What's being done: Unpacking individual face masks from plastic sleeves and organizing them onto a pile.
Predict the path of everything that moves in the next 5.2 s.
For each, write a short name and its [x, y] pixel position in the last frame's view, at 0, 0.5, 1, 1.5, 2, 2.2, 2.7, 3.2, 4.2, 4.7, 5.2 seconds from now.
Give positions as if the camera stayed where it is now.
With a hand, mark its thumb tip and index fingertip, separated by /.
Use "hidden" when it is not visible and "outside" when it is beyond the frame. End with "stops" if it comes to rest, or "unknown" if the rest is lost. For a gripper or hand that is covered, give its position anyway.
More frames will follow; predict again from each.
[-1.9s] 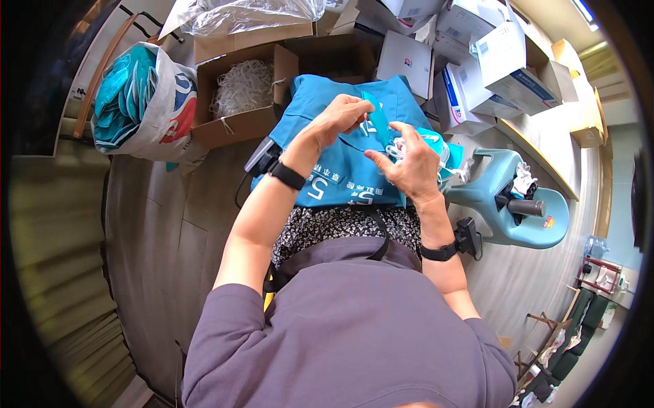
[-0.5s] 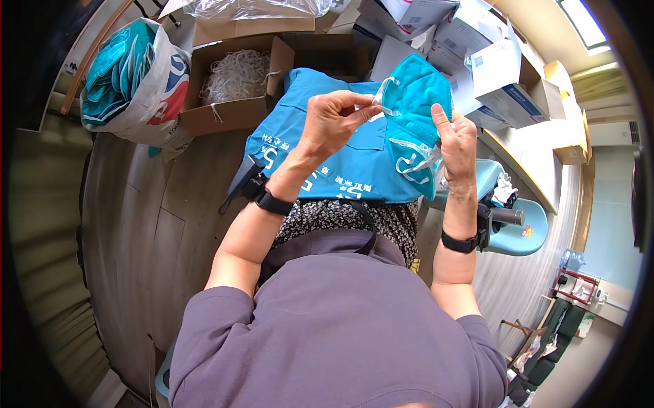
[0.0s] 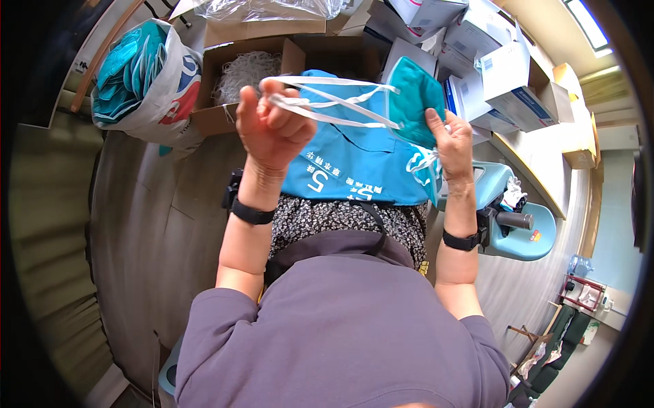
teal folded face mask: [414, 97] [368, 117] hidden hidden hidden hidden hidden hidden hidden [347, 177] [364, 120]
bunch of teal face masks: [427, 171] [431, 158] [359, 153] [388, 138] [362, 117] [375, 114] [394, 148] [393, 147] [349, 155] hidden hidden
left hand: [245, 90]/[267, 97] [329, 84]/[340, 79] [369, 130]/[367, 141] [370, 170]/[357, 187] [351, 169]/[356, 179] [350, 142]/[362, 160] [334, 84]/[340, 87] [350, 58]/[351, 61] [343, 148]/[347, 130] [339, 164]/[332, 155] [361, 149]/[359, 148]
right hand: [428, 110]/[424, 121] [397, 125]/[409, 126] [369, 124]/[362, 120] [448, 95]/[449, 94] [438, 77]/[430, 92] [439, 87]/[432, 100] [420, 139]/[412, 151] [411, 146]/[402, 159] [343, 220]/[328, 212] [366, 179]/[369, 176] [387, 126]/[391, 114]

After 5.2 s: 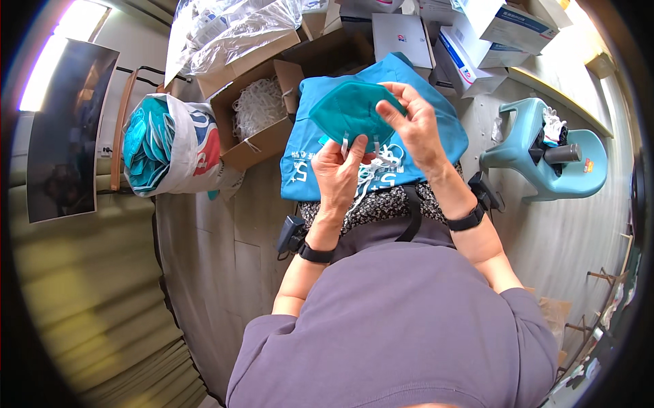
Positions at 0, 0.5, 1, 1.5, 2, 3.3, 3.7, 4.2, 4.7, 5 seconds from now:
teal folded face mask: [355, 110] [330, 123] [322, 118] [332, 135] [360, 118] [336, 132] [330, 136] [310, 153] [353, 197] [360, 196]
bundle of white ear straps: hidden hidden [401, 132] [438, 109] [412, 112] [401, 111] [385, 129] [400, 123] [384, 123] [380, 122]
left hand: [362, 139]/[362, 138] [356, 138]/[349, 133] [341, 142]/[337, 131] [345, 159]/[344, 147] [343, 152]/[358, 142] [341, 154]/[342, 153] [326, 151]/[326, 153] [296, 166]/[297, 149] [363, 149]/[351, 148] [363, 147]/[355, 149]
right hand: [377, 108]/[379, 93] [376, 123]/[382, 126] [414, 89]/[409, 85] [436, 80]/[433, 79] [379, 118]/[373, 121] [382, 109]/[376, 111] [371, 123]/[372, 129] [361, 150]/[370, 138] [367, 146]/[368, 142] [364, 142]/[367, 140]

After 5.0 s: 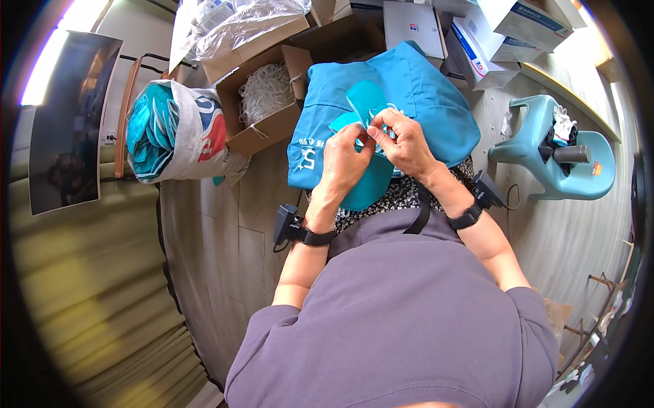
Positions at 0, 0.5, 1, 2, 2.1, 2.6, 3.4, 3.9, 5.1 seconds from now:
teal folded face mask: [368, 186] [341, 219] [349, 171] [331, 191] [329, 203] [333, 204] [337, 197] [333, 200] [358, 198]
teal folded face mask: [367, 102] [365, 142] [303, 97] [287, 134] [320, 129] [383, 146] [358, 127] [315, 137] hidden
teal folded face mask: hidden hidden hidden hidden hidden hidden hidden [354, 127] [338, 121]
bundle of white ear straps: [393, 111] [409, 120] [402, 120] [386, 120] [389, 122] [381, 111] stops
left hand: [373, 136]/[364, 138] [359, 163]/[357, 171] [329, 128]/[323, 120] [314, 147]/[311, 143] [322, 150]/[322, 147] [350, 146]/[359, 155] [328, 140]/[331, 135] [294, 146]/[302, 147] [350, 136]/[356, 144]
right hand: [374, 131]/[377, 129] [425, 90]/[418, 90] [361, 121]/[362, 111] [413, 94]/[411, 96] [409, 97]/[404, 92] [370, 149]/[360, 129] [368, 146]/[353, 119] [360, 167]/[364, 167] [368, 142]/[367, 140]

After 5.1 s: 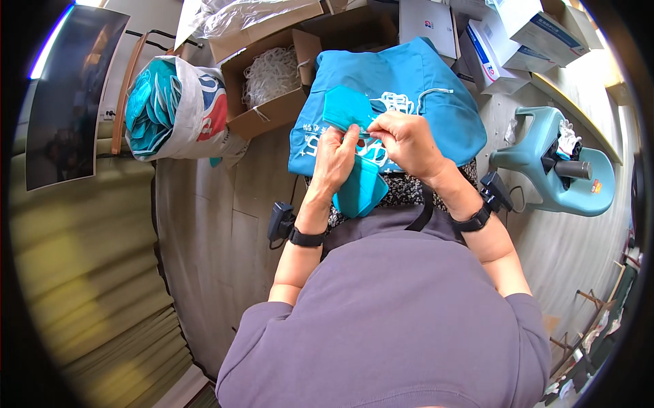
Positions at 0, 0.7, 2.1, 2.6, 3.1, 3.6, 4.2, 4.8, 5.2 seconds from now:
teal folded face mask: [360, 190] [347, 203] [355, 203] [322, 211] [337, 208] [355, 203] [334, 209] [353, 189] [353, 190]
teal folded face mask: [347, 109] [357, 117] [352, 126] [326, 133] [363, 114] [373, 120] [346, 135] [331, 110] [328, 115]
left hand: [358, 126]/[362, 134] [353, 137]/[355, 143] [360, 133]/[367, 141] [317, 127]/[327, 141] [367, 164]/[329, 105] [368, 135]/[361, 139] [328, 143]/[315, 161] [326, 127]/[321, 148] [318, 132]/[316, 149]
right hand: [376, 133]/[374, 131] [388, 101]/[381, 98] [373, 142]/[374, 134] [400, 111]/[383, 81] [386, 105]/[384, 103] [382, 109]/[382, 99] [420, 88]/[422, 91] [366, 138]/[365, 131] [375, 139]/[377, 133]

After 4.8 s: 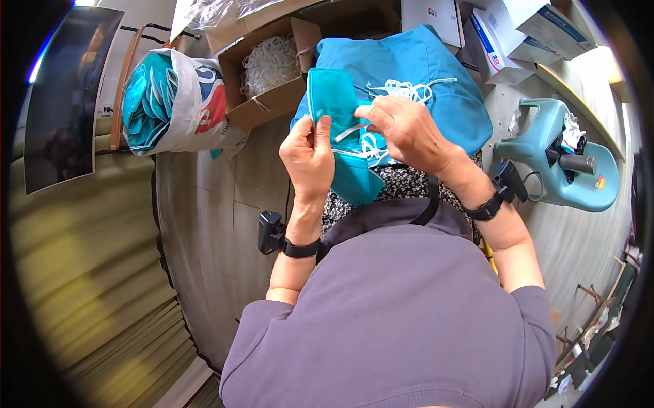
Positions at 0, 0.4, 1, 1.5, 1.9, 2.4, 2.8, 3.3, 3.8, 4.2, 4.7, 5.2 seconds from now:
teal folded face mask: [356, 181] [356, 183] [360, 182] [308, 162] [327, 178] [341, 180] [367, 166] [369, 169] [364, 175] [357, 188] [361, 175] [350, 194]
teal folded face mask: [332, 100] [329, 105] [347, 102] [317, 154] hidden hidden hidden hidden hidden hidden hidden hidden
teal folded face mask: hidden hidden hidden [360, 120] [362, 129] [362, 102] [335, 71] [359, 83] [363, 99] [367, 119] [326, 100] [333, 106]
left hand: [328, 117]/[322, 138] [319, 122]/[317, 140] [326, 111]/[337, 113] [279, 114]/[291, 137] [333, 127]/[327, 131] [356, 115]/[357, 117] [340, 95]/[353, 103] [359, 103]/[360, 106] [378, 117]/[372, 110] [366, 128]/[360, 128] [349, 109]/[336, 102] [350, 127]/[348, 114]
right hand: [369, 128]/[368, 121] [378, 129]/[381, 123] [368, 112]/[361, 105] [340, 168]/[335, 158] [368, 113]/[366, 104] [373, 78]/[373, 68] [352, 115]/[369, 99] [374, 113]/[376, 105] [378, 111]/[376, 109] [406, 85]/[407, 84] [365, 128]/[369, 116] [415, 92]/[411, 85]

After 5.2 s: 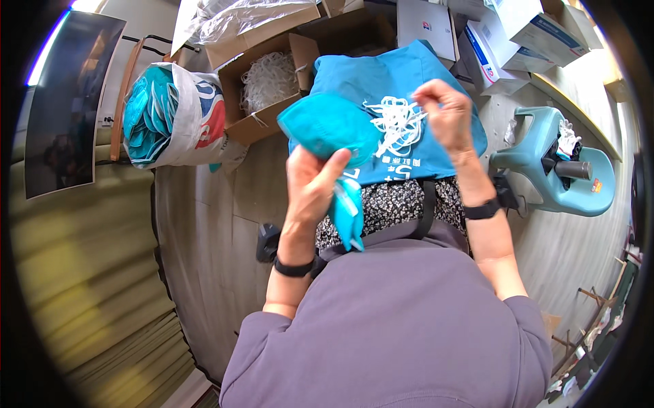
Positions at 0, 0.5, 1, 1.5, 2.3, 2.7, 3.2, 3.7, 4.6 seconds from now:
teal folded face mask: [347, 212] [327, 214] [352, 197] [340, 202] [356, 191] [348, 185] [336, 179] [316, 192] hidden
teal folded face mask: [329, 126] [379, 118] [366, 115] [333, 117] [320, 112] [320, 117] [317, 112] [316, 113] hidden
left hand: [346, 146]/[344, 133] [353, 157]/[337, 134] [363, 144]/[345, 153] [334, 140]/[333, 139] [335, 132]/[329, 132] [311, 129]/[310, 120] [302, 124]/[303, 118] [296, 124]/[301, 121] [366, 117]/[360, 103]
right hand: [409, 109]/[405, 102] [388, 112]/[383, 102] [372, 130]/[380, 126] [363, 149]/[363, 134] [354, 145]/[351, 130] [368, 162]/[376, 167] [368, 164]/[380, 172] [389, 123]/[398, 89] [388, 115]/[383, 106]

